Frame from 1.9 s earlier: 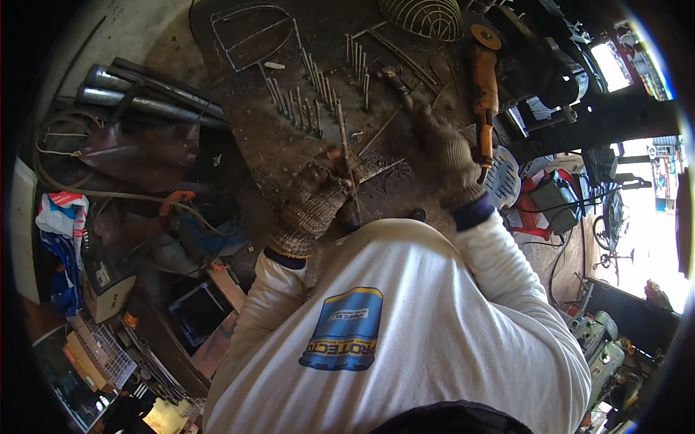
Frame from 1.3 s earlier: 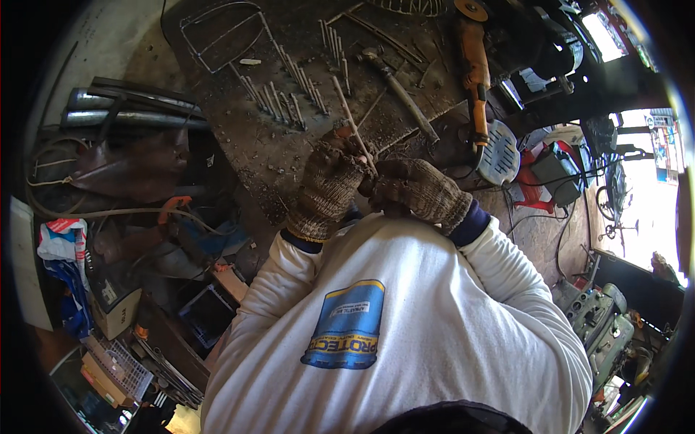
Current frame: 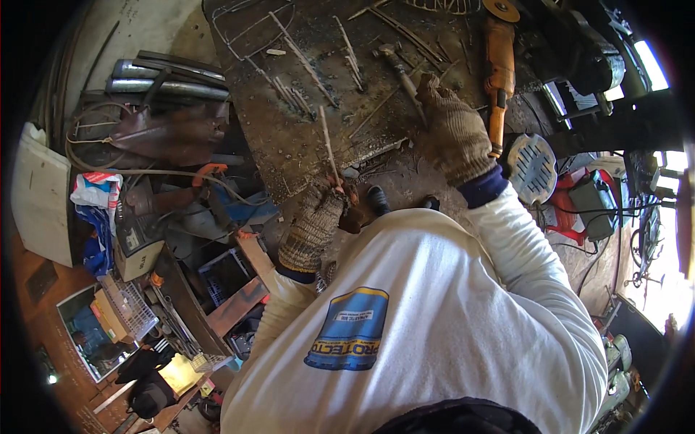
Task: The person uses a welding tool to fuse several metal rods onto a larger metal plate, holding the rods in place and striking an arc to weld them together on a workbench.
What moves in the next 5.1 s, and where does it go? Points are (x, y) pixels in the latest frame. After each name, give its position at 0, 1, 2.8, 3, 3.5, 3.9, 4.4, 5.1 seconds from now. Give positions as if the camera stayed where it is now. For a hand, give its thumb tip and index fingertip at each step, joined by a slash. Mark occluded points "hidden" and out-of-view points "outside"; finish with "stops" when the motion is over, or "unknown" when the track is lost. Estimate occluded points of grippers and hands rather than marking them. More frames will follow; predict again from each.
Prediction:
thin metal rod: (330, 152) (419, 165) (591, 48) (594, 52) (594, 48) (592, 47) (592, 47) (602, 59)
ball-peen hammer: (409, 85) (533, 119) hidden (656, 111) (648, 97) (622, 81) (640, 88) (628, 73)
left hand: (340, 187)/(343, 182) (384, 189)/(390, 175) (578, 26)/(563, 15) (582, 29)/(571, 18) (583, 29)/(569, 11) (582, 35)/(568, 18) (579, 34)/(565, 16) (589, 54)/(575, 36)
right hand: (411, 119)/(424, 82) (492, 148)/(499, 112) (667, 137)/(654, 106) (657, 135)/(644, 108) (655, 123)/(637, 108) (634, 111)/(617, 99) (647, 118)/(633, 105) (630, 99)/(621, 91)

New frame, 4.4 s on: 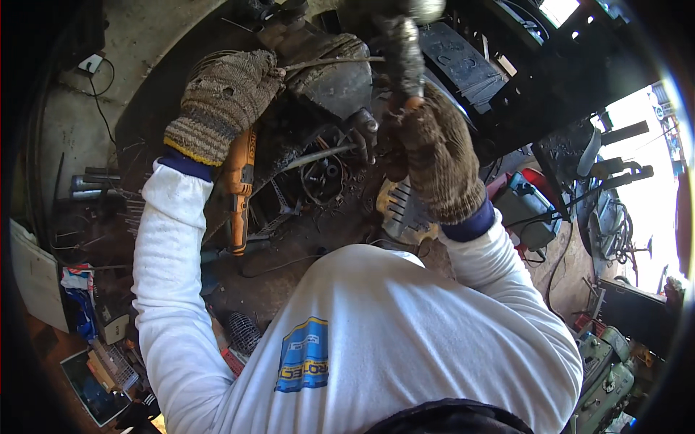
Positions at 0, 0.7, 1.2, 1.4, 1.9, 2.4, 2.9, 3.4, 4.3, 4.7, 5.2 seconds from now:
thin metal rod: (328, 61) (339, 68) (322, 64) (325, 68) (316, 70) (331, 102) (303, 178) (189, 260) (272, 92) (285, 86) (287, 84)
ball-peen hammer: (407, 59) (413, 46) (381, 80) (378, 75) (372, 75) (425, 42) (401, 63) (200, 206) hidden hidden hidden
steel bench vise handle: (367, 143) (367, 143) (367, 143) (367, 143) (367, 143) (367, 143) (367, 143) (367, 143) (381, 150) (409, 109) (373, 158)
left hand: (274, 75)/(264, 63) (285, 94)/(272, 82) (285, 84)/(263, 81) (287, 93)/(270, 93) (288, 97)/(267, 93) (278, 134)/(259, 119) (288, 210)/(279, 190) (197, 298)/(206, 299) (239, 141)/(245, 144) (243, 132)/(247, 141) (246, 126)/(250, 136)
right hand: (397, 112)/(386, 106) (399, 93)/(398, 88) (383, 123)/(383, 108) (384, 115)/(384, 104) (380, 115)/(387, 98) (396, 82)/(400, 65) (360, 125)/(360, 102) (213, 214)/(215, 210) (395, 145)/(363, 157) (461, 67)/(449, 71) (334, 192)/(331, 176)

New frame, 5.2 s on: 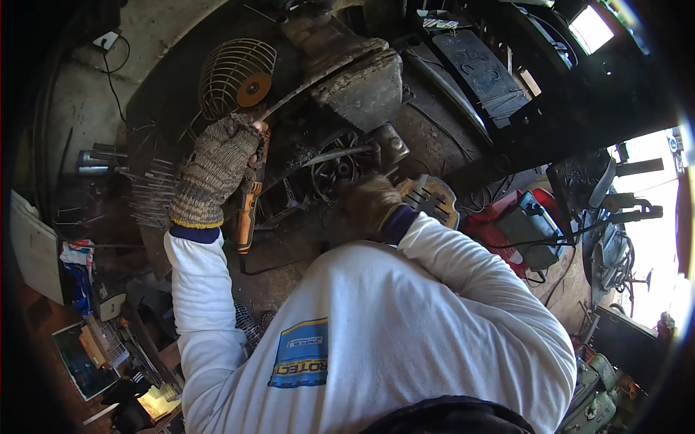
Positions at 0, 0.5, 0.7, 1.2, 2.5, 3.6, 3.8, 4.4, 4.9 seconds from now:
thin metal rod: (304, 87) (308, 91) (302, 91) (303, 88) (300, 95) (318, 83) stops
steel bench vise handle: (387, 170) (428, 134) (404, 155) (345, 129) (452, 64) (424, 126) (423, 125) (418, 133) (415, 136)
left hand: (258, 128)/(262, 138) (259, 126)/(266, 128) (258, 124)/(264, 127) (257, 121)/(264, 123) (247, 136)/(254, 132) (275, 117)/(280, 124) (272, 113)/(280, 126) (267, 114)/(274, 114) (261, 118)/(267, 116)
right hand: (344, 199)/(342, 182) (432, 129)/(437, 116) (398, 144)/(384, 146) (364, 157)/(321, 120) (414, 138)/(407, 57) (435, 131)/(434, 91) (444, 134)/(437, 97) (426, 139)/(428, 103) (417, 151)/(420, 109)

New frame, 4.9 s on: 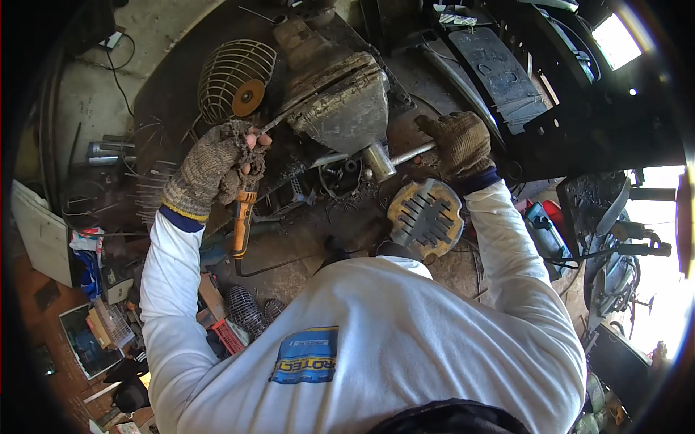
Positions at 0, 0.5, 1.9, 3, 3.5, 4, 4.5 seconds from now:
steel bench vise handle: (413, 153) (411, 150) (445, 139) (432, 145) (357, 163) (354, 181) (387, 174)
left hand: (247, 139)/(256, 133) (247, 134)/(256, 134) (258, 135)/(275, 134) (253, 138)/(262, 138) (258, 137)/(267, 135) (261, 135)/(270, 130) (267, 134)/(275, 134)
right hand: (416, 166)/(423, 121) (411, 164)/(418, 118) (341, 151)/(380, 101) (496, 82)/(489, 92) (359, 54)/(354, 33) (266, 234)/(257, 210) (345, 206)/(349, 200)

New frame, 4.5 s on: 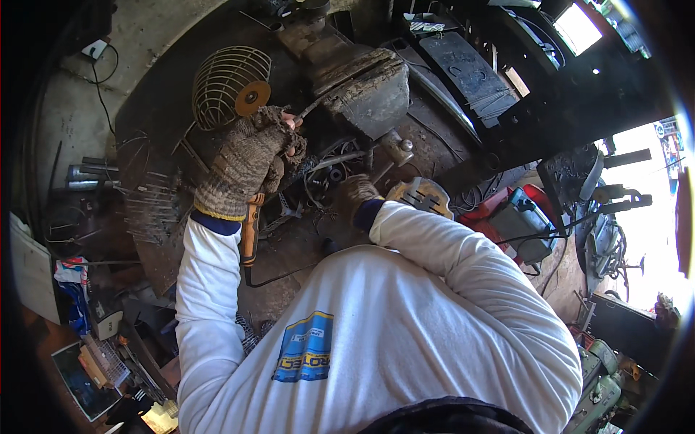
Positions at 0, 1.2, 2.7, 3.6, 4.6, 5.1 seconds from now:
thin metal rod: (329, 92) (343, 82) (342, 85) (342, 83) (334, 82) (342, 78)
steel bench vise handle: (382, 173) (421, 139) (389, 157) (424, 129) (421, 132) (419, 134)
left hand: (288, 125)/(293, 128) (305, 98)/(307, 100) (309, 110)/(315, 105) (310, 106)/(307, 107) (313, 116)/(312, 108) (313, 104)/(311, 103)
right hand: (346, 207)/(348, 202) (447, 109)/(443, 115) (318, 216)/(287, 201) (467, 37)/(456, 36) (393, 74)/(367, 66) (459, 46)/(447, 42)

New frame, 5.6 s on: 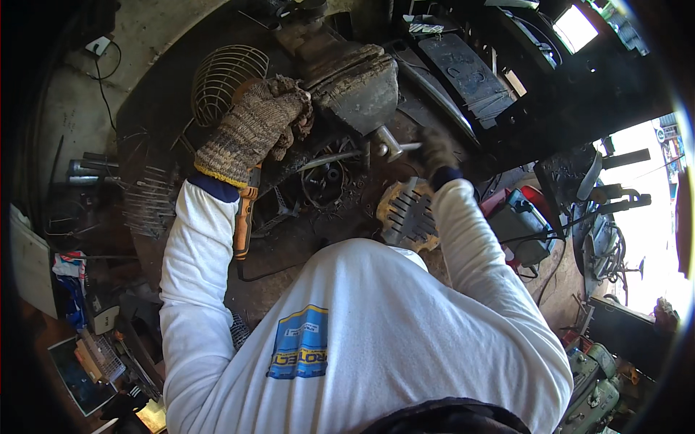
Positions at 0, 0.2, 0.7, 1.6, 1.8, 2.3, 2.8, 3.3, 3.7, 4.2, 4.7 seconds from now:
thin metal rod: (335, 75) (330, 79) (331, 77) (328, 79) (337, 76) (332, 78) (323, 83) (336, 82) (338, 87) (324, 86) (302, 34)
steel bench vise handle: (408, 146) (364, 176) (333, 161) hidden hidden (389, 151) hidden hidden hidden (383, 169) (395, 151)
left hand: (312, 94)/(311, 100) (305, 100)/(303, 105) (298, 114)/(307, 104) (286, 109)/(297, 98) (302, 100)/(308, 95) (295, 89)/(299, 98) (292, 85)/(307, 112) (300, 110)/(300, 119) (300, 108)/(301, 123) (282, 87)/(293, 121) (248, 68)/(263, 81)
right hand: (427, 126)/(421, 126) (348, 189)/(342, 185) (344, 180)/(287, 166) (324, 145)/(323, 99) (357, 143)/(395, 94) (365, 144)/(391, 112) (354, 132)/(377, 83) (359, 137)/(369, 87) (357, 139)/(371, 89) (379, 171)/(369, 161) (393, 109)/(376, 81)

